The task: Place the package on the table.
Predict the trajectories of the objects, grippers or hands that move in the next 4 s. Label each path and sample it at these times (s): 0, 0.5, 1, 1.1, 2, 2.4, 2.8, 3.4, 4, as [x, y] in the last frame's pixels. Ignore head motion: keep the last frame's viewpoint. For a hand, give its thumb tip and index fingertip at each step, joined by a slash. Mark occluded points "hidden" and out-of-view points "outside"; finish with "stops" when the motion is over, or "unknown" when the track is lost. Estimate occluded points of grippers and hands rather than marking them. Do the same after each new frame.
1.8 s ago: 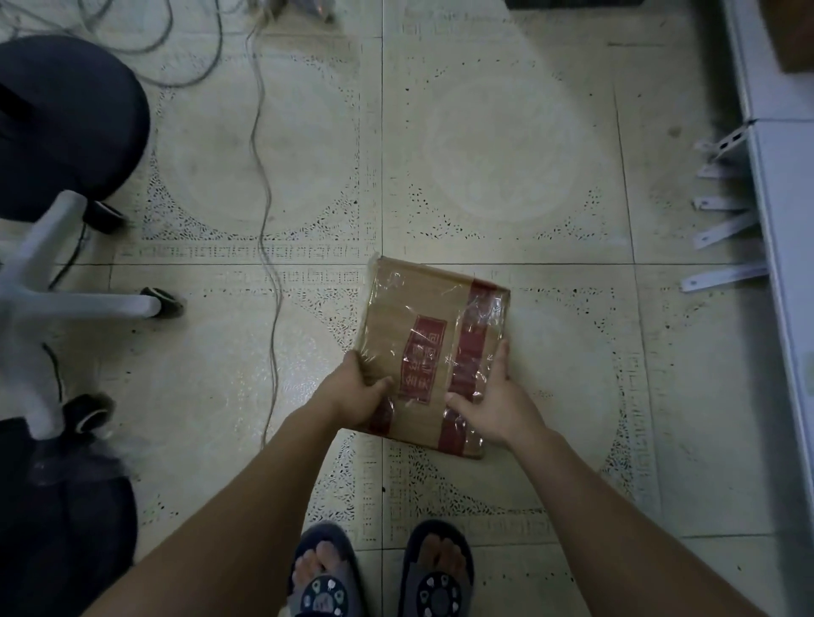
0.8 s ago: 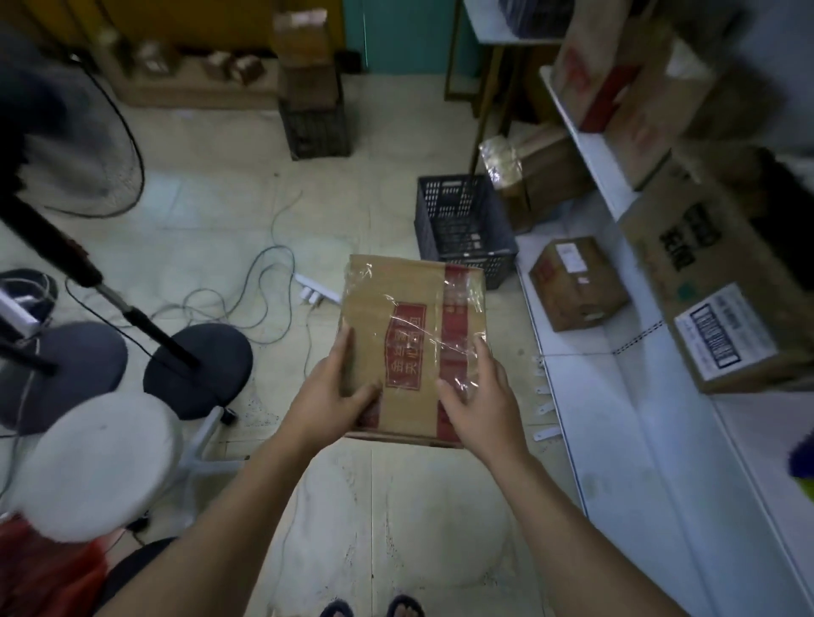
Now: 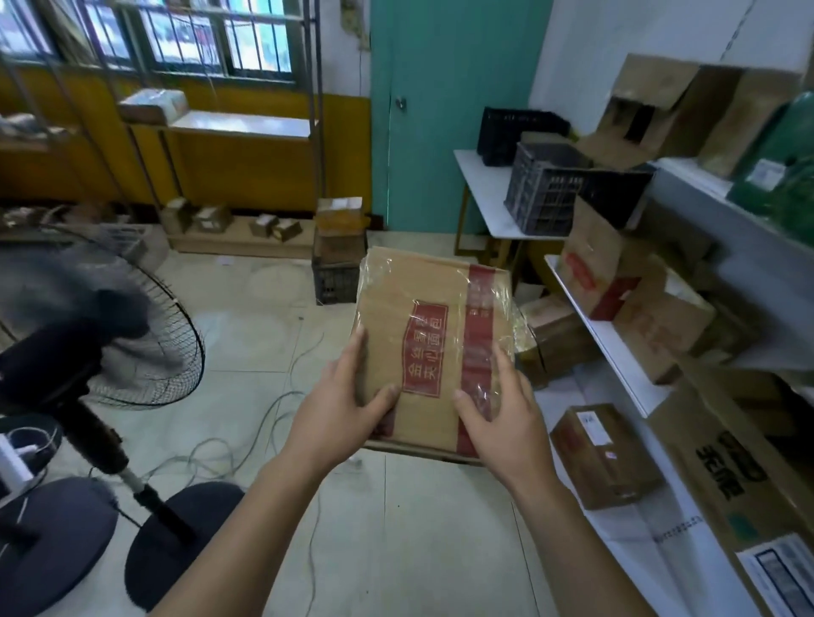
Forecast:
cardboard box with red tape: [430, 354] [437, 274] [435, 219] [430, 211] [430, 156] [431, 144] [446, 133] [488, 148] [496, 174]
left hand: [397, 387]/[356, 322] [418, 281]/[391, 240] [422, 219]/[397, 189] [417, 209]/[394, 182] [420, 149]/[405, 132] [419, 137]/[407, 121] [431, 126]/[425, 111] [472, 138]/[477, 127] [483, 156]/[492, 154]
right hand: [459, 393]/[499, 342] [455, 291]/[488, 254] [450, 227]/[474, 197] [444, 216]/[466, 188] [438, 155]/[455, 141] [436, 143]/[453, 132] [445, 132]/[461, 120] [482, 142]/[501, 136] [488, 161]/[506, 161]

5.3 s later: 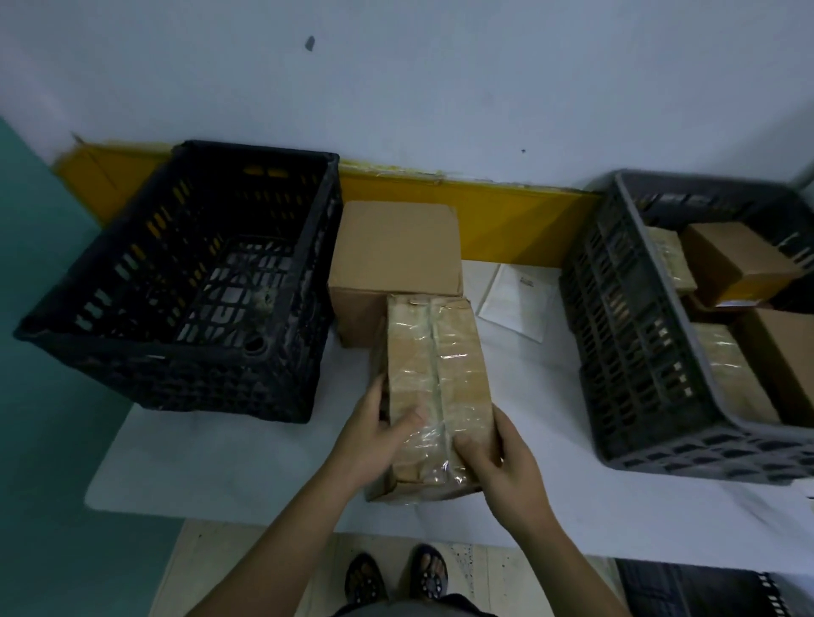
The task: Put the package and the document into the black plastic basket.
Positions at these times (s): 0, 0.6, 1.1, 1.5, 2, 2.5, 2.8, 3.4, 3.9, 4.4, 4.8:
cardboard box with red tape: [435, 397] [426, 390] [423, 408] stops
plain cube-shaped box with white label: [396, 261] [396, 261] [396, 261] [396, 261] [400, 257] [442, 243] [433, 248] [450, 239] [433, 248] [417, 247] [414, 240]
left hand: [427, 411]/[413, 379] [425, 404]/[384, 368] [367, 422]/[361, 386] [378, 355]/[354, 317] [389, 278]/[352, 261] [397, 244]/[386, 256] [401, 239]/[384, 243] [398, 263]/[386, 257] [396, 260]/[380, 234] [396, 266]/[381, 235] [487, 289]/[484, 257]
right hand: [461, 439]/[472, 406] [456, 439]/[477, 410] [459, 454]/[484, 408] [457, 388]/[497, 352] [427, 287]/[460, 266] [429, 262]/[427, 243] [467, 259]/[505, 254] [456, 244]/[478, 228] [466, 278]/[494, 259] [469, 283]/[491, 263] [509, 337]/[527, 315]

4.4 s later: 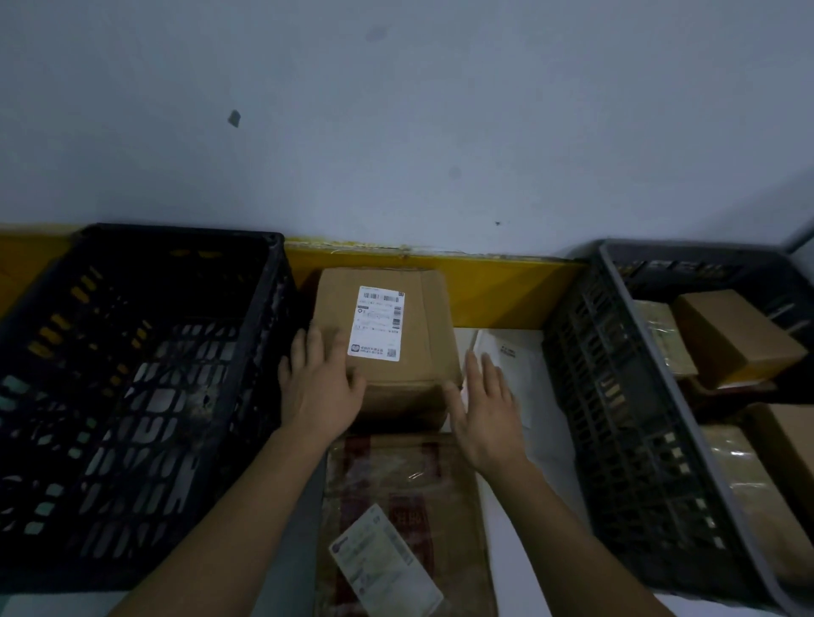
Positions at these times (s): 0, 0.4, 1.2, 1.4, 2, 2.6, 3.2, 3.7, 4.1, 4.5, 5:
white document envelope: [509, 371] [509, 371] [536, 335] [536, 323] [496, 327] [230, 333] [76, 463] [127, 497] [127, 501] [105, 500] [105, 500]
left hand: [360, 370]/[340, 329] [469, 392]/[463, 349] [480, 377]/[465, 347] [500, 343]/[484, 332] [442, 327]/[436, 315] [192, 351]/[183, 320] [4, 455]/outside [30, 446]/outside [38, 454]/outside [57, 429]/[8, 365] [277, 355]/[252, 294]
right hand: [448, 387]/[471, 354] [495, 424]/[513, 393] [534, 375]/[527, 379] [546, 373]/[538, 365] [530, 361]/[535, 345] [309, 358]/[320, 308] [159, 403]/[123, 385] [179, 479]/[173, 427] [184, 510]/[177, 439] [156, 421]/[168, 374] [325, 334]/[344, 288]

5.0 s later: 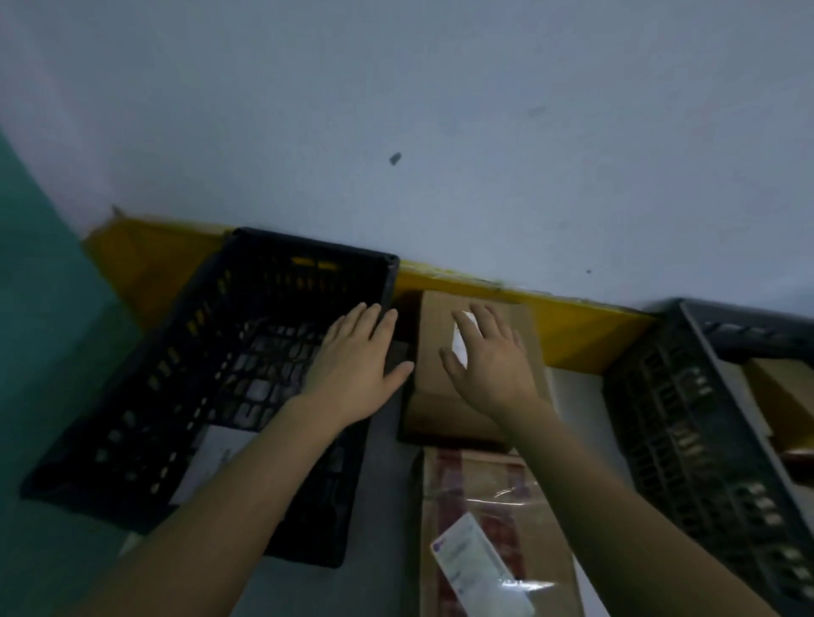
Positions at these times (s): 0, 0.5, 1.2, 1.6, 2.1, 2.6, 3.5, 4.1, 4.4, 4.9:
cardboard box with red tape: [493, 534] [493, 534] [493, 534] [493, 534] [493, 534] [493, 534] [493, 534] [493, 534] [488, 560] [476, 537]
plain cube-shaped box with white label: [473, 369] [474, 363] [547, 263] [388, 190] [246, 243] [282, 332] stops
left hand: [412, 359]/[391, 304] [446, 379]/[411, 337] [488, 296]/[445, 228] [314, 231]/[257, 141] [195, 298]/[157, 191] [247, 372]/[229, 310] [298, 342]/[278, 286] [481, 447]/[458, 379] [481, 523]/[435, 451] [464, 557]/[423, 480]
right hand: [445, 348]/[460, 310] [507, 391]/[531, 356] [593, 318]/[627, 270] [418, 289]/[493, 196] [286, 312]/[334, 225] [311, 384]/[342, 327] [332, 359]/[375, 319] [516, 471]/[545, 431] [534, 538]/[564, 484] [532, 563]/[558, 501]

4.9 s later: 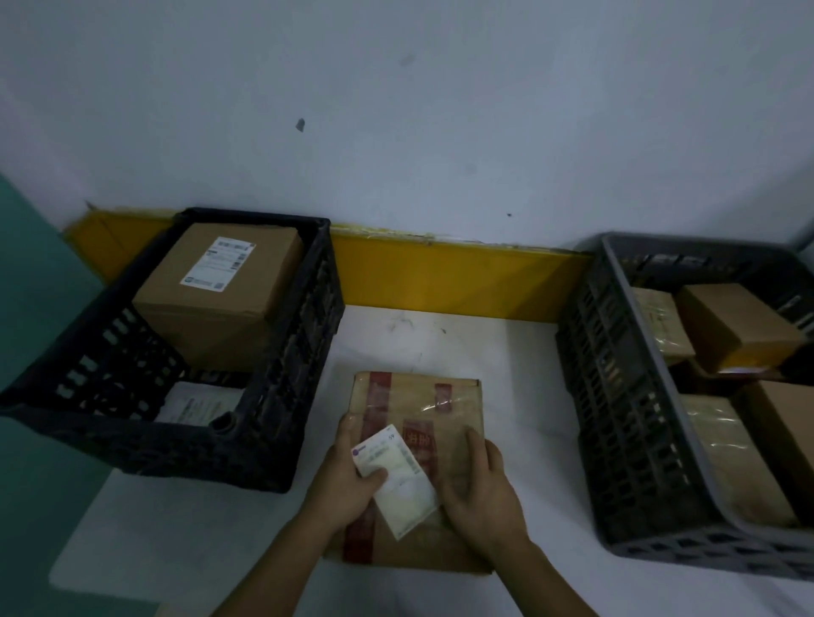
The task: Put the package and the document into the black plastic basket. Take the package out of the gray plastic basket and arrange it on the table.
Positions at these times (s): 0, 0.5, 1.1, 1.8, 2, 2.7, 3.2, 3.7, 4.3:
cardboard box with red tape: [413, 468] [382, 311] [264, 207] [230, 239] [229, 240] [232, 216] stops
small box wrapped in shiny tape: [735, 458] [735, 458] [735, 458] [735, 458] [735, 458] [735, 458] [735, 458] [735, 458] [688, 462]
flat brown cardboard box: [782, 439] [782, 439] [782, 439] [782, 439] [782, 439] [782, 439] [782, 439] [782, 439] [781, 472]
left hand: [381, 475]/[349, 413] [327, 326]/[286, 293] [149, 195]/[129, 165] [157, 231]/[144, 197] [155, 226]/[148, 198] [375, 250]/[360, 199] [636, 333]/[607, 272] [734, 398]/[718, 348] [707, 432]/[667, 393]
right hand: [434, 473]/[473, 426] [422, 344]/[455, 308] [258, 217]/[292, 174] [160, 255]/[231, 208] [165, 248]/[235, 208] [398, 273]/[451, 234] [660, 358]/[713, 321] [770, 421]/outside [769, 396]/[774, 362]

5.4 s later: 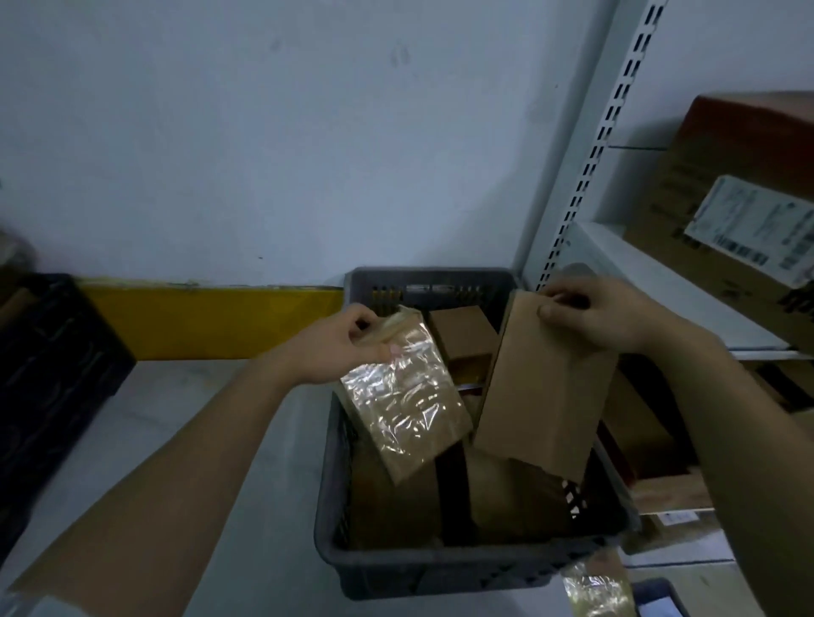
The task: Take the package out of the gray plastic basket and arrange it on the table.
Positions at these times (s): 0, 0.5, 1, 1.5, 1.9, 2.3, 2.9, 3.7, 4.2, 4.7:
small box wrapped in shiny tape: [403, 394] [230, 327] [111, 400] [121, 422] [148, 408] [141, 396] [133, 395] stops
flat brown cardboard box: [547, 384] [391, 280] [229, 357] [226, 412] [231, 409] [213, 402] stops
small brown box with yellow end: [463, 341] [463, 341] [463, 341] [463, 341] [463, 341] [463, 341] [463, 341] [463, 341] [455, 342] [438, 336]
long brown taped parcel: [515, 502] [515, 502] [515, 502] [515, 502] [515, 502] [515, 502] [515, 502] [515, 502] [515, 469] [510, 455]
left hand: [400, 349]/[382, 323] [164, 322]/[170, 329] [77, 421]/[67, 433] [101, 443]/[101, 458] [128, 428]/[143, 441] [125, 421]/[107, 442] [259, 338]/[246, 311] [458, 403]/[442, 377] [483, 459]/[464, 466] [474, 443]/[467, 459]
right hand: [540, 309]/[536, 297] [452, 236]/[456, 204] [265, 364]/[286, 360] [245, 447]/[263, 430] [250, 444]/[263, 436] [245, 392]/[271, 379] [302, 338]/[330, 315] [472, 404]/[491, 375] [476, 345]/[482, 358] [452, 343]/[467, 343]

